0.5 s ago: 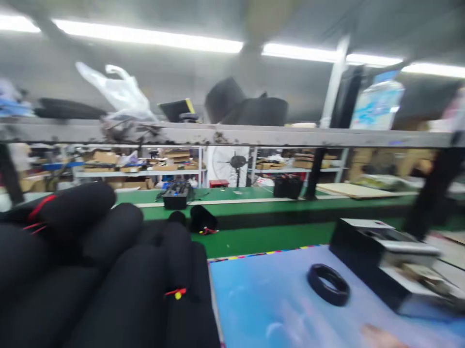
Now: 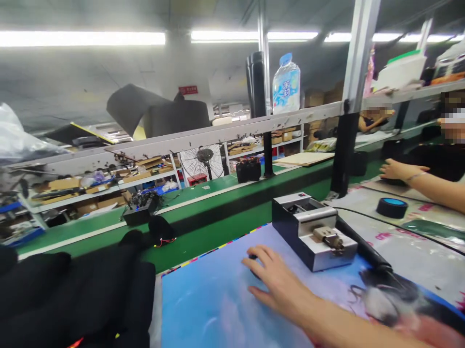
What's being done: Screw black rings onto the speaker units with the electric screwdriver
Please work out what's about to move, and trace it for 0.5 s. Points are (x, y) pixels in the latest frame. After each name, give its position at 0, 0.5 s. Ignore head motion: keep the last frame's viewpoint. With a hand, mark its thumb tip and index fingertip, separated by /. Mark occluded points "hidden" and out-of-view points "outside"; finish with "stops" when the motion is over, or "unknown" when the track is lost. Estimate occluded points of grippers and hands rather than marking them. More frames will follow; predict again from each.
right hand: (252, 292)/(239, 270) (279, 276)/(260, 260)

